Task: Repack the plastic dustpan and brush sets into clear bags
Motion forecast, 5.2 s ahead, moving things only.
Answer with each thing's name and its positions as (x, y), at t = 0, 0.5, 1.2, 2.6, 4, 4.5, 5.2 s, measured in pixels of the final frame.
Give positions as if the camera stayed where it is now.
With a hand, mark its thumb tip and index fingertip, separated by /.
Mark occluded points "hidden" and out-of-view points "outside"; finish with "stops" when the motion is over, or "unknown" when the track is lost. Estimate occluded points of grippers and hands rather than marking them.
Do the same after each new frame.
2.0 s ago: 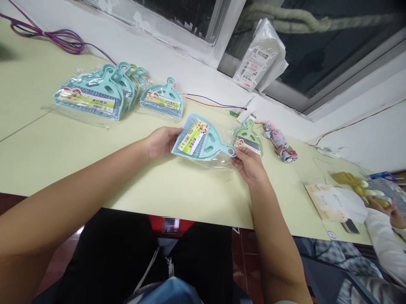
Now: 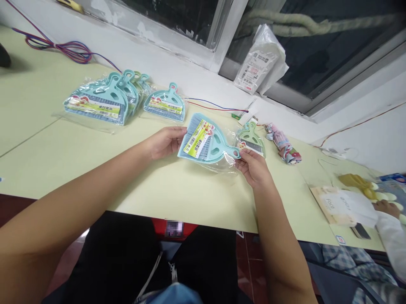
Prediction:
left hand: (190, 131)/(196, 131) (189, 135)/(192, 136) (180, 134)/(178, 133) (191, 145)/(192, 143) (190, 142)/(193, 138) (189, 141)/(192, 137) (182, 133)/(180, 138)

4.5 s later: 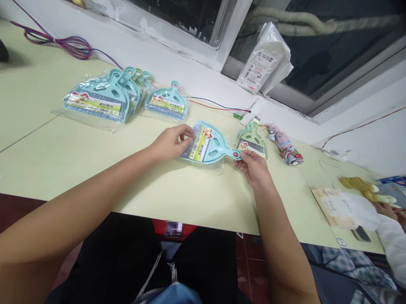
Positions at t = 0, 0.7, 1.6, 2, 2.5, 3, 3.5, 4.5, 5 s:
bagged blue dustpan and brush set: (208, 145) (207, 144) (206, 146) (203, 150) (213, 146) (248, 167) (258, 154) stops
left hand: (192, 141)/(194, 137) (184, 133)/(182, 138) (184, 129)/(180, 133) (180, 125)/(179, 131) (187, 136)/(183, 134) (186, 135)/(183, 137) (187, 135)/(185, 138) (187, 135)/(185, 137) (186, 139)/(187, 140)
right hand: (238, 152)/(243, 154) (238, 152)/(243, 154) (238, 153)/(243, 154) (236, 154)/(241, 154) (245, 153)/(248, 152) (269, 152)/(268, 149) (269, 132)/(260, 130) (262, 106)/(252, 103) (204, 161)/(202, 161)

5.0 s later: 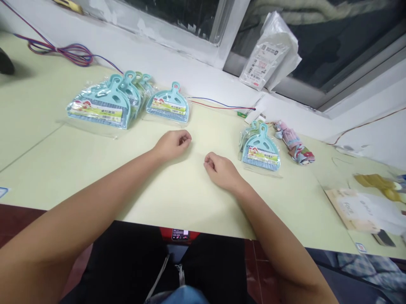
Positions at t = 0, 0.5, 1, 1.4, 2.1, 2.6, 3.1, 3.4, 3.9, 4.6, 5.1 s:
light blue plastic dustpan: (101, 106) (101, 106) (101, 106) (101, 106) (101, 108) (105, 127) (148, 160) (198, 163) (203, 160) (209, 140) (206, 134)
small blue hand brush: (103, 103) (103, 103) (103, 103) (103, 103) (102, 107) (107, 126) (149, 159) (200, 162) (204, 159) (210, 140) (208, 134)
colorful paper label card: (97, 111) (97, 111) (97, 111) (97, 111) (98, 117) (100, 139) (134, 147) (155, 152) (191, 161) (196, 137) (193, 130)
clear plastic bag: (98, 108) (98, 108) (98, 108) (98, 108) (100, 111) (104, 130) (147, 164) (197, 166) (201, 161) (207, 142) (207, 138)
left hand: (189, 141)/(190, 142) (172, 126)/(173, 120) (174, 121)/(177, 122) (150, 111)/(131, 89) (123, 109)/(82, 82) (128, 127)/(95, 95) (161, 169)/(150, 132) (208, 175)/(207, 140) (194, 132)/(187, 143) (193, 132)/(189, 136) (189, 127)/(182, 131)
right hand: (208, 163)/(205, 164) (209, 164)/(207, 165) (209, 163)/(207, 165) (208, 163)/(207, 165) (208, 162)/(207, 163) (208, 162)/(207, 163) (208, 158)/(206, 161) (219, 146)/(221, 145) (228, 147)/(228, 146) (237, 141)/(237, 142) (225, 143)/(225, 146)

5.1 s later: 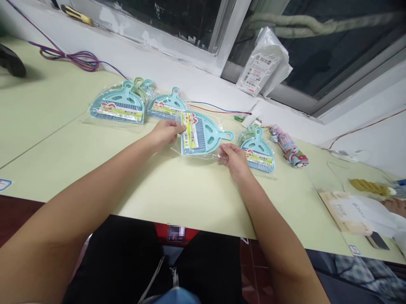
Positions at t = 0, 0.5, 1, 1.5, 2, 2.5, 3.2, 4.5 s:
light blue plastic dustpan: (202, 135) (195, 129) (194, 125) (195, 148) (195, 152) (206, 149) (203, 149) (195, 161)
small blue hand brush: (204, 135) (196, 129) (195, 125) (197, 149) (197, 153) (207, 150) (205, 150) (198, 161)
colorful paper label card: (190, 131) (183, 124) (180, 120) (187, 141) (184, 144) (172, 137) (177, 131) (182, 136)
clear plastic bag: (203, 139) (224, 144) (234, 137) (220, 126) stops
left hand: (187, 129)/(180, 133) (180, 123)/(175, 126) (178, 119)/(176, 122) (188, 138)/(183, 141) (189, 135)/(185, 141) (178, 136)/(175, 126) (176, 131)/(177, 128) (178, 129)/(185, 126)
right hand: (221, 144)/(221, 148) (244, 141)/(244, 144) (234, 144)/(240, 140) (212, 157)/(212, 150) (213, 156)/(211, 158) (223, 151)/(223, 155) (221, 151)/(221, 153) (210, 161)/(208, 155)

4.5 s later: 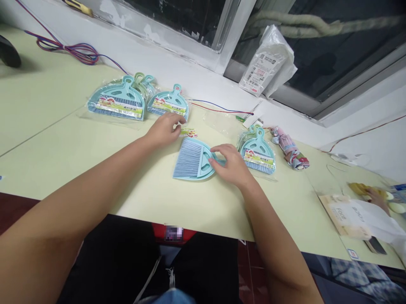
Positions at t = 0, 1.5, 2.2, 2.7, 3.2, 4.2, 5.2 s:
light blue plastic dustpan: (196, 160) (223, 124) (192, 93) (184, 89) (184, 82) hidden (177, 157)
small blue hand brush: (199, 160) (233, 130) (239, 130) (221, 143) (218, 148) stops
left hand: (179, 127)/(186, 124) (218, 152)/(215, 156) (190, 113)/(188, 123) (174, 106)/(176, 119) (164, 99)/(168, 115) unknown
right hand: (211, 160)/(209, 155) (220, 145)/(226, 152) (233, 144)/(239, 146) (224, 148)/(228, 147) (222, 150)/(224, 151) (222, 153)/(224, 154) (236, 143)/(234, 141)

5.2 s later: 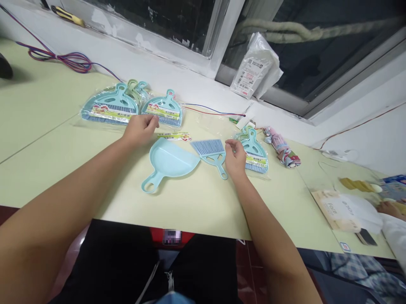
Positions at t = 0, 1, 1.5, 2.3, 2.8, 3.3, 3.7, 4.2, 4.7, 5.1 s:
small blue hand brush: (211, 152) (210, 152) (209, 151) (210, 150) (225, 137) (255, 133) (252, 130) (240, 129) (236, 128) (225, 128)
left hand: (158, 120)/(158, 129) (155, 117)/(157, 127) (157, 119)/(158, 128) (159, 119)/(159, 129) (166, 129)/(165, 128) (163, 127)/(164, 130) (163, 128)/(163, 130) (164, 135)/(155, 135) (163, 141)/(157, 139) (162, 143)/(164, 138)
right hand: (229, 145)/(227, 142) (221, 152)/(219, 152) (215, 158)/(217, 153) (214, 155)/(221, 148) (225, 149)/(233, 142) (245, 144)/(248, 142) (243, 143)/(244, 144) (229, 142)/(231, 143) (224, 145)/(223, 137) (216, 148)/(214, 142)

